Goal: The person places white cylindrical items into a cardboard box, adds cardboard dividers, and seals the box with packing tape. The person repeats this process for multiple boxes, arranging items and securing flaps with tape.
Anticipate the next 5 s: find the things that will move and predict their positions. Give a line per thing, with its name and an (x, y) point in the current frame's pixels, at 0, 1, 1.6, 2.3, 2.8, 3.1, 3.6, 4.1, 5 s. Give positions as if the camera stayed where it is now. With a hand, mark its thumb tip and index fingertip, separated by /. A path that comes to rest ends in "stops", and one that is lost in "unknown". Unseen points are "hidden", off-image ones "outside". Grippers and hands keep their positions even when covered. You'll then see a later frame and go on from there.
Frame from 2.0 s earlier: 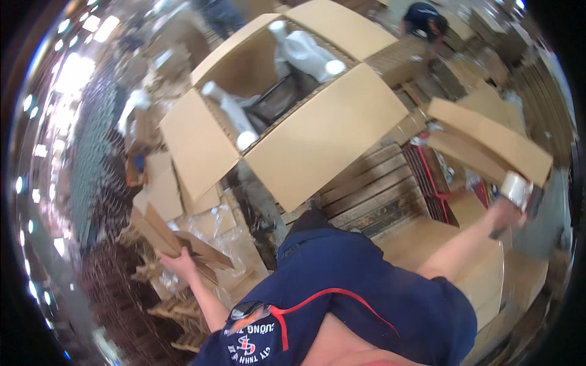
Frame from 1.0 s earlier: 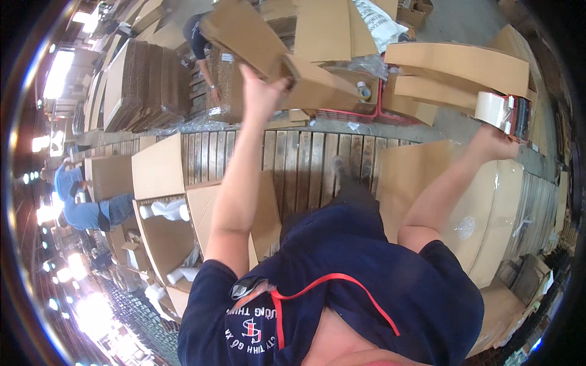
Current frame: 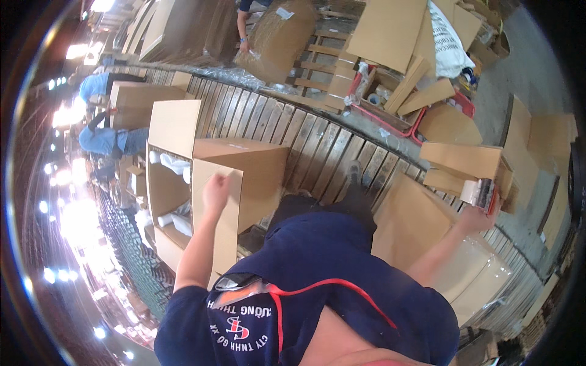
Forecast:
orange tape dispenser: (479, 194) (130, 214) (120, 157) (159, 151) (158, 155) (156, 123) (175, 176) (178, 185) (133, 179)
long folded cardboard spacer: (461, 157) (130, 112) (129, 164) (153, 173) (151, 175) (140, 214) (169, 190) (162, 182) (164, 183)
long folded cardboard spacer: (446, 181) (154, 145) (132, 181) (155, 179) (155, 180) (175, 164) (213, 165) (219, 179) (146, 216)
left hand: (229, 176)/(226, 177) (224, 233)/(237, 224) (209, 225)/(204, 217) (155, 225)/(146, 215) (155, 208)/(137, 194) (146, 217)/(130, 212) (164, 181)/(153, 176) (162, 189)/(151, 186) (157, 224)/(134, 215)
right hand: (484, 189)/(496, 186) (105, 187)/(91, 167) (116, 157)/(115, 151) (158, 142)/(151, 145) (146, 155)/(149, 146) (145, 119)/(149, 109) (160, 155)/(166, 133) (158, 168)/(168, 140) (128, 179)/(130, 168)

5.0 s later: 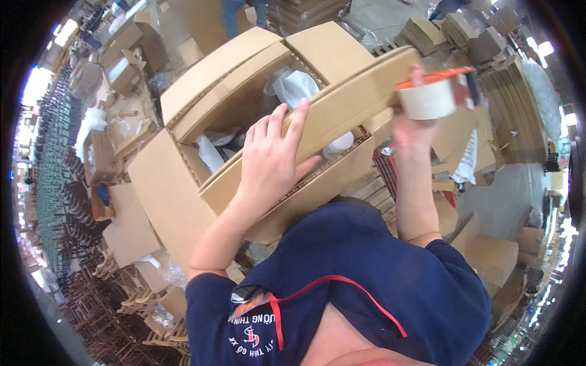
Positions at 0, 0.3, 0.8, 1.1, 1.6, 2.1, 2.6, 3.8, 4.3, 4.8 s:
orange tape dispenser: (435, 94) (414, 102) (386, 106) (384, 105) (383, 106) (389, 104) (387, 104) (200, 222) (205, 245) (203, 274)
long folded cardboard spacer: (316, 124) (266, 151) (310, 174) (290, 178) (307, 170) (297, 183) (296, 185) hidden hidden hidden
left hand: (305, 151)/(303, 99) (257, 180)/(249, 131) (295, 207)/(279, 173) (270, 212)/(271, 168) (298, 195)/(297, 158) (293, 196)/(271, 178) (295, 186)/(282, 172) (281, 277)/(278, 275) (254, 308)/(253, 308) (257, 304)/(252, 308)
right hand: (418, 78)/(422, 72) (403, 89)/(398, 87) (380, 97)/(374, 96) (378, 97)/(372, 95) (376, 98)/(371, 96) (379, 96)/(373, 93) (379, 96)/(374, 91) (194, 225)/(183, 214) (197, 254)/(181, 234) (195, 249)/(177, 234)

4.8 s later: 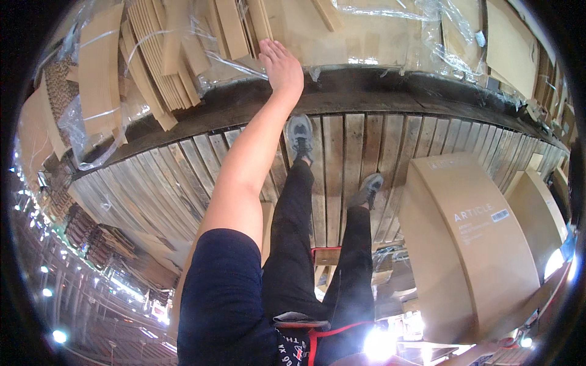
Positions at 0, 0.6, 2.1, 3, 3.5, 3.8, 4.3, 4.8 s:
orange tape dispenser: (510, 339) (527, 320) (377, 247) (465, 344) (423, 346) (430, 337) (434, 341) (438, 331)
short cardboard edge protector: (261, 23) (298, 43) (338, 233) (466, 353) (465, 353) (465, 353) (467, 351) (465, 347)
short cardboard edge protector: (261, 23) (298, 43) (338, 233) (466, 353) (465, 353) (465, 353) (469, 349) (468, 343)
long cardboard edge protector: (232, 27) (232, 27) (134, 180) outside (469, 364) (469, 364) (469, 358) (477, 344)
long cardboard edge protector: (232, 27) (232, 27) (134, 180) outside (469, 364) (469, 364) (469, 358) (477, 344)
left hand: (287, 55)/(274, 35) (306, 94)/(302, 91) (188, 190)/(201, 192) (449, 365)/(456, 357) (438, 341)/(456, 338) (460, 332)/(470, 332) (456, 344)/(469, 347) (461, 345)/(474, 343)
right hand: (514, 332)/(521, 336) (498, 258)/(522, 249) (357, 255)/(359, 234) (465, 345)/(470, 340) (426, 346)/(431, 341) (428, 339)/(434, 334) (435, 341)/(439, 338) (438, 332)/(442, 329)

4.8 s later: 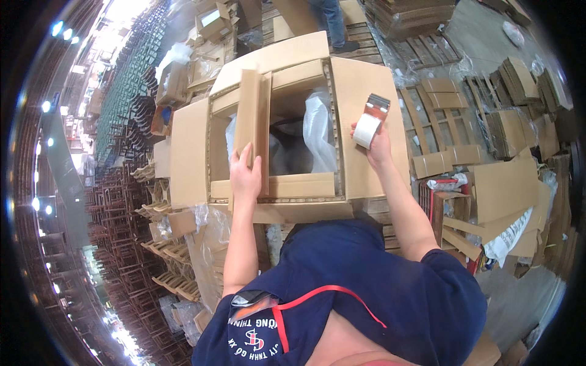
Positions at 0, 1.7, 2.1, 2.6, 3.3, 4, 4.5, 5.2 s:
orange tape dispenser: (370, 122) (381, 130) (386, 136) (400, 163) (390, 179) (386, 189) (380, 190) (313, 144)
short cardboard edge protector: (263, 133) (335, 143) (326, 157) stops
short cardboard edge protector: (263, 133) (266, 146) (270, 147) (226, 160) (221, 163) (209, 157) (215, 177) (215, 177)
long cardboard edge protector: (246, 124) (243, 161) (243, 161) (243, 161) (243, 161) (243, 161) (241, 153) (265, 112)
long cardboard edge protector: (246, 124) (243, 161) (243, 161) (243, 161) (243, 161) (243, 161) (239, 154) (224, 112)
left hand: (260, 157)/(244, 143) (333, 142)/(313, 134) (265, 158)/(263, 148) (234, 177)/(222, 161) (225, 150)/(218, 135) (227, 169)/(215, 151) (249, 171)/(238, 141) (221, 134)/(216, 110)
right hand: (368, 122)/(362, 117) (380, 127)/(368, 126) (379, 134)/(373, 129) (391, 161)/(393, 150) (380, 175)/(389, 165) (382, 183)/(382, 173) (381, 185)/(374, 177) (318, 145)/(317, 133)

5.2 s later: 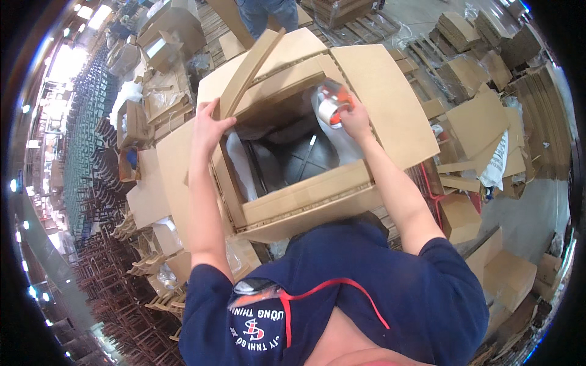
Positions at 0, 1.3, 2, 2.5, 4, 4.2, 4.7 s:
orange tape dispenser: (333, 107) (409, 144) (402, 149) (408, 169) (410, 166) (414, 162) (417, 159)
long cardboard edge protector: (275, 89) (265, 102) (265, 102) (265, 102) (273, 98) (264, 108) (258, 106)
long cardboard edge protector: (231, 96) (315, 200) (314, 206) (320, 209) (318, 217) stops
left hand: (233, 121)/(219, 99) (305, 193)/(303, 193) (317, 192)/(308, 191) (275, 216)/(255, 199) (275, 100)/(267, 100) (269, 96)/(263, 97) (264, 93)/(252, 81)
right hand: (338, 106)/(334, 96) (408, 139)/(395, 134) (393, 151)/(390, 139) (410, 161)/(397, 155) (402, 165)/(413, 150) (408, 160)/(413, 149) (412, 156)/(412, 149)

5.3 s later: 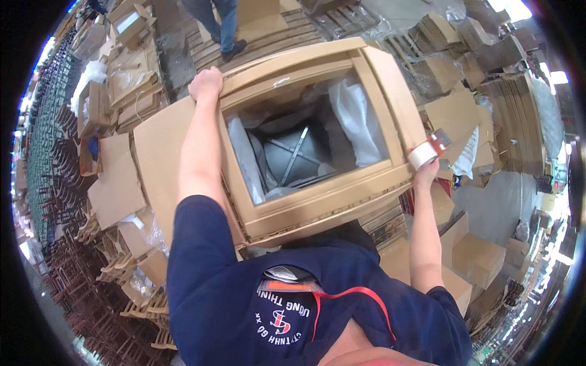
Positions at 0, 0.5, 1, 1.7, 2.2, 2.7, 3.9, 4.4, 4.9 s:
orange tape dispenser: (428, 150) (425, 161) (417, 164) (394, 136) (212, 211) (218, 207) (214, 189) (212, 204) (209, 265)
flat cardboard sheet: hidden hidden hidden hidden (159, 184) (159, 184) (162, 189) (156, 206) (128, 173)
left hand: (212, 72)/(209, 78) (293, 46)/(274, 45) (359, 41)/(340, 27) (284, 263)/(270, 261) (278, 255)/(274, 250) (225, 267)/(231, 263) (173, 187)/(174, 187) (185, 243)/(187, 236) (152, 266)/(152, 249)
right hand: (422, 151)/(425, 142) (425, 158)/(427, 151) (414, 159)/(418, 151) (400, 136)/(400, 118) (214, 214)/(200, 197) (220, 210)/(208, 195) (210, 183)/(221, 155) (211, 212)/(216, 185) (217, 268)/(202, 256)

